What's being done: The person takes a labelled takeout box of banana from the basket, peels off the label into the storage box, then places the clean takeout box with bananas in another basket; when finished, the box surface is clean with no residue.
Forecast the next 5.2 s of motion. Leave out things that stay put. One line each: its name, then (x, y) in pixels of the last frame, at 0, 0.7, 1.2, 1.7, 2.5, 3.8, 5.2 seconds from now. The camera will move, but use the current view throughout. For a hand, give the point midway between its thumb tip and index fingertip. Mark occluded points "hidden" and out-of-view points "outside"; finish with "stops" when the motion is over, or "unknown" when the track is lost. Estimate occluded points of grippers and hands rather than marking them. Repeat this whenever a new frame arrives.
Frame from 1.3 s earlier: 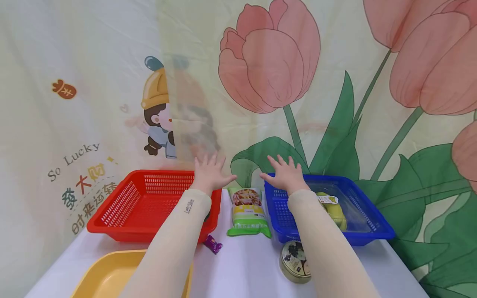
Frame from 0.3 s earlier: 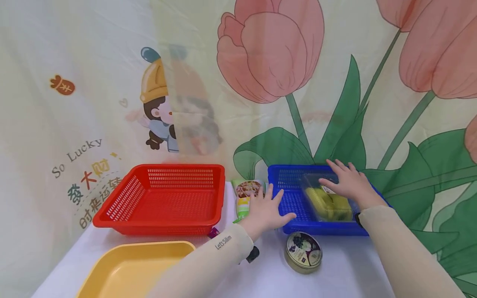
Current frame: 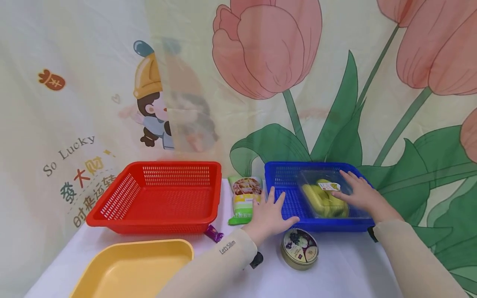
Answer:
clear plastic box of bananas: (326, 195) (326, 195) (326, 195) (326, 195) (324, 192) (326, 190) (320, 178)
white banana label sticker: (329, 186) (329, 186) (329, 186) (329, 186) (329, 186) (329, 184) (325, 167)
right hand: (335, 182) (342, 196) (343, 202) (342, 203) (341, 202) (344, 199) (348, 186)

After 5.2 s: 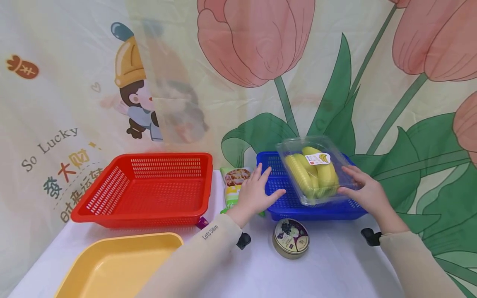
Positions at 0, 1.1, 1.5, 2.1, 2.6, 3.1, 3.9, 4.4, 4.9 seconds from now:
clear plastic box of bananas: (312, 171) (292, 187) (288, 191) (275, 205) (264, 225) (256, 248) (247, 274) (244, 277) (243, 277)
white banana label sticker: (317, 159) (295, 171) (288, 174) (276, 185) (263, 205) (252, 231) (245, 267) stops
left hand: (277, 178) (267, 155) (258, 160) (241, 178) (227, 215) (216, 250) unknown
right hand: (340, 177) (323, 192) (319, 193) (313, 196) (305, 206) (295, 223) (278, 247) (273, 251) (271, 252)

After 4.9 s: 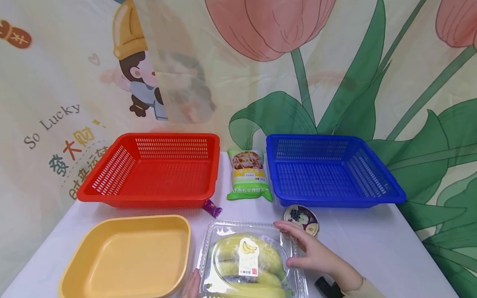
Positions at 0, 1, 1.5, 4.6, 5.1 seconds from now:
right hand: (279, 243) (277, 244) (276, 240) (249, 248) (249, 246)

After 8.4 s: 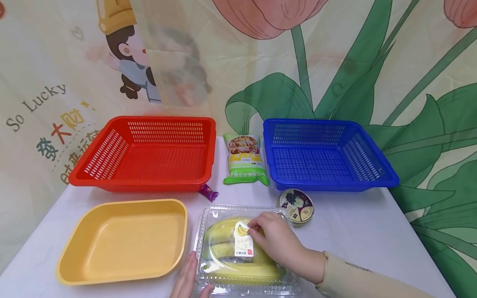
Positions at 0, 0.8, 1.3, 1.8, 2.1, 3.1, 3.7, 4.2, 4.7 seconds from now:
white banana label sticker: (243, 239) (243, 240) (243, 240) (242, 239) (242, 239) (236, 228) (207, 219) (167, 211) (139, 205)
right hand: (247, 233) (248, 234) (244, 235) (243, 235) (244, 235) (239, 224) (209, 214) (171, 207) (143, 199)

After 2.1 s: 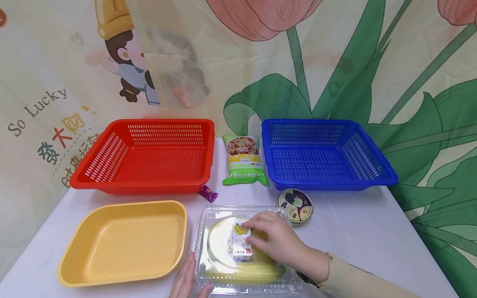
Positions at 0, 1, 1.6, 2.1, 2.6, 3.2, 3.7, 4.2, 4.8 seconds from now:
white banana label sticker: (241, 239) (234, 228) (205, 219) (166, 212) (137, 206) (113, 213) (104, 213) (96, 227) (113, 239)
left hand: (202, 273) (202, 274) (203, 276) (198, 279) (172, 292) (94, 272) (71, 268) (76, 269) (77, 269)
right hand: (243, 235) (237, 224) (208, 214) (170, 208) (142, 200) (116, 207) (107, 208) (98, 222) (111, 233)

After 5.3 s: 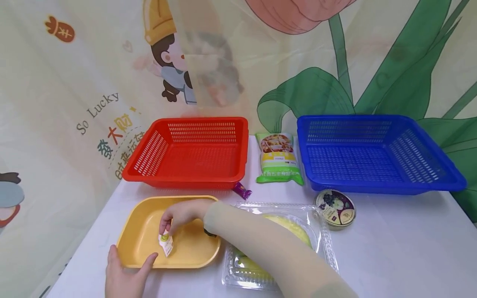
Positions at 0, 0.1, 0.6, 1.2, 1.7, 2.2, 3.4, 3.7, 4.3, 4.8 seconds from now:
left hand: (129, 251) (129, 251) (129, 251) (129, 251) (128, 250) (127, 251) (182, 247) (226, 256) (247, 255) (248, 256)
right hand: (164, 236) (165, 237) (165, 236) (158, 232) (166, 212) (217, 187) (318, 225) (323, 240) (314, 261) (314, 263)

